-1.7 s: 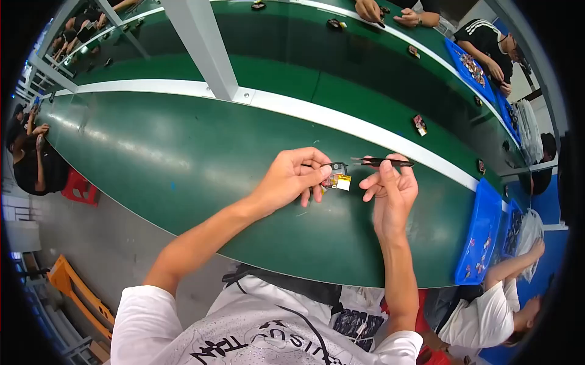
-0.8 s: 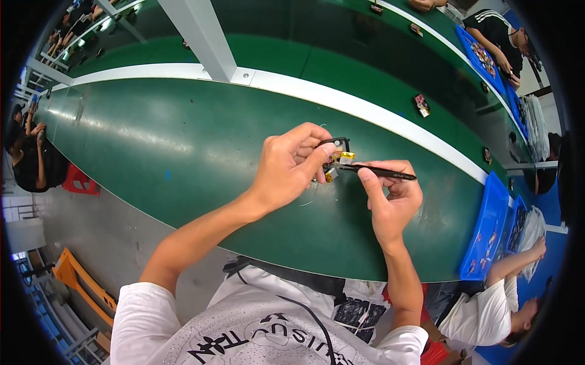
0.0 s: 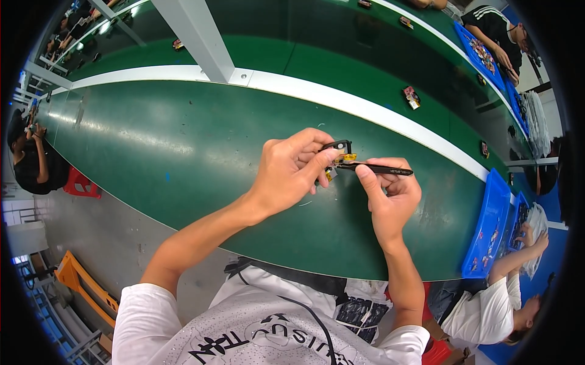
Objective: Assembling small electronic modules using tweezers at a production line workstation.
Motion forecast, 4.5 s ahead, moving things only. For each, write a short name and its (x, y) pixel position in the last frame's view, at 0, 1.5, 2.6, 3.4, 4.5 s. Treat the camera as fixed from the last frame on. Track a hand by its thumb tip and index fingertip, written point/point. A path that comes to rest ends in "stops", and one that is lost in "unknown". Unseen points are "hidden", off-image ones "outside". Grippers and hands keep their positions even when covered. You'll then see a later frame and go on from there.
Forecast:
black tweezers: (377, 169) (400, 208) (408, 210) (426, 180) (417, 181)
small black module with battery: (339, 153) (407, 206) (423, 199) (397, 97) (320, 47)
small black module with battery: (411, 98) (411, 98) (411, 98) (411, 98) (399, 94)
left hand: (332, 153)/(332, 148) (358, 167)/(366, 162) (375, 175)/(382, 169) (350, 70)/(347, 73) (377, 71)/(369, 71)
right hand: (361, 168)/(370, 163) (380, 200)/(392, 200) (389, 204)/(402, 203) (413, 178)/(423, 174) (405, 181)/(414, 174)

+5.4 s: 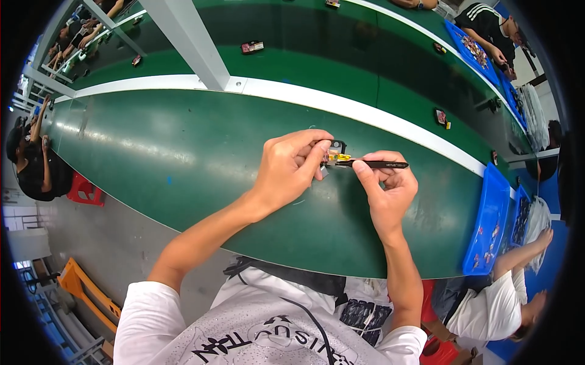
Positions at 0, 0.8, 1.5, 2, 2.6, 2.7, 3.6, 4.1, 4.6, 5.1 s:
black tweezers: (373, 164) (376, 165) (378, 183) (374, 187) (375, 187) (380, 186) (376, 198) (364, 178) (374, 164) (368, 168)
small black module with battery: (335, 152) (340, 156) (345, 163) (346, 164) (344, 167) (345, 166) (343, 170) (342, 140) (263, 46) (263, 46)
small black module with battery: (441, 118) (441, 118) (441, 118) (441, 118) (441, 118) (441, 118) (441, 118) (441, 118) (441, 118) (390, 98)
left hand: (325, 144)/(330, 140) (329, 148)/(334, 142) (331, 147)/(342, 149) (332, 150)/(343, 148) (333, 153)/(342, 150) (334, 153)/(343, 149) (335, 159)/(341, 154) (331, 125)/(332, 126) (332, 29)/(327, 25) (384, 86)/(372, 84)
right hand: (358, 164)/(367, 158) (361, 166)/(368, 161) (358, 176)/(369, 175) (356, 180)/(366, 181) (358, 182)/(369, 181) (361, 180)/(372, 179) (352, 188)/(362, 187) (355, 173)/(364, 172) (359, 160)/(370, 153) (354, 165)/(365, 159)

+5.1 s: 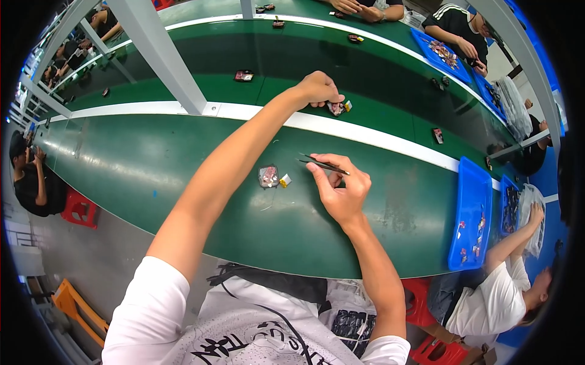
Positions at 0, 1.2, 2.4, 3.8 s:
black tweezers: (324, 165) (329, 171) (327, 170) (336, 179)
small black module with battery: (335, 107) (262, 157) (253, 161) (270, 148)
left hand: (342, 100)/(332, 99) (288, 161)/(287, 161) (287, 169)/(289, 167) (288, 153)/(302, 150)
right hand: (314, 164)/(321, 158) (316, 171)/(324, 167) (314, 174)/(321, 169) (319, 178)/(329, 174)

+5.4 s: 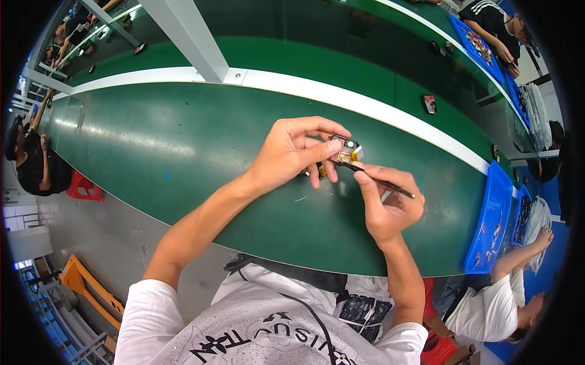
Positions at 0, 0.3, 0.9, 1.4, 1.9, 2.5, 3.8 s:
black tweezers: (378, 181) (380, 174) (373, 186) (367, 188) (360, 184) (363, 148) (373, 139)
small black module with battery: (344, 151) (342, 150) (343, 156) (341, 157) (338, 157) (287, 44) (228, 46)
small black module with battery: (430, 104) (430, 104) (430, 104) (430, 104) (430, 104) (430, 104) (304, 143)
left hand: (337, 140)/(347, 135) (337, 142)/(345, 135) (339, 149)/(345, 142) (338, 149)/(341, 144) (335, 150)/(336, 143) (289, 30)/(278, 25) (306, 127)/(311, 129)
right hand: (359, 173)/(369, 173) (364, 168)/(376, 164) (353, 176)/(364, 176) (347, 179)/(357, 179) (344, 175)/(352, 176) (349, 145)/(359, 140) (365, 137)/(373, 134)

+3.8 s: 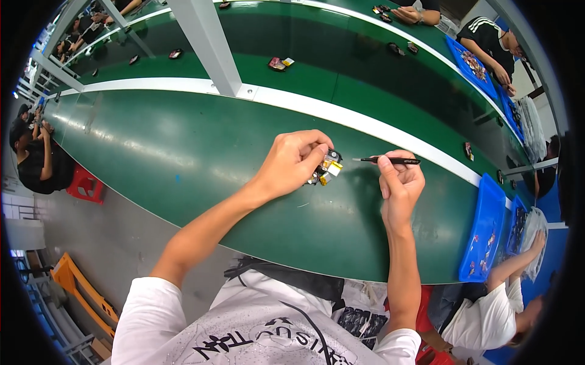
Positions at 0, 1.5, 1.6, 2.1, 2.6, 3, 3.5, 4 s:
black tweezers: (388, 161) (351, 156) (350, 156) (343, 166) (336, 165) (338, 158) (331, 164) (321, 167)
small black module with battery: (330, 162) (312, 144) (313, 143) (307, 141) (305, 140) (303, 140) (303, 141) (302, 145)
left hand: (323, 147)/(327, 149) (313, 145)/(319, 138) (313, 144)/(320, 140) (308, 138)/(317, 141) (305, 134)/(314, 137) (303, 137)/(310, 137) (303, 142)/(309, 137) (302, 145)/(305, 139)
right hand: (381, 159)/(387, 156) (338, 158)/(344, 153) (339, 157)/(345, 153) (327, 160)/(334, 160) (321, 160)/(329, 159) (324, 156)/(334, 153) (315, 160)/(321, 158) (310, 163)/(313, 160)

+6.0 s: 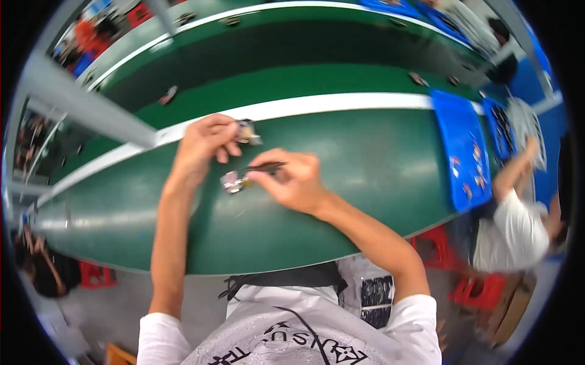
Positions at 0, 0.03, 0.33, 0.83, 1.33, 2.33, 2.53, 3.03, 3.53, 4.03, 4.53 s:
black tweezers: (263, 167) (264, 168) (287, 152) (293, 149) (291, 153) (297, 144) (298, 144) (298, 145) (298, 159) (295, 167) (300, 155)
small black module with battery: (245, 131) (239, 141) (209, 155) (223, 157) (228, 158) (224, 153) (224, 152) (234, 157) (229, 158) stops
left hand: (236, 123)/(238, 124) (234, 131)/(236, 132) (233, 139)/(235, 144) (247, 146)/(249, 149) (251, 149)/(253, 150) (251, 147)/(255, 139) (253, 149)/(253, 138) (251, 147)/(259, 143) (249, 146)/(260, 144) (248, 147)/(259, 140) (251, 151)/(258, 139)
right hand: (254, 173)/(257, 166) (258, 174)/(260, 167) (277, 159)/(282, 148) (281, 155)/(288, 145) (278, 158)/(285, 149) (283, 146)/(286, 147) (284, 147)/(287, 146) (283, 150)/(289, 145) (281, 162)/(288, 155) (277, 166)/(284, 160) (283, 160)/(291, 151)

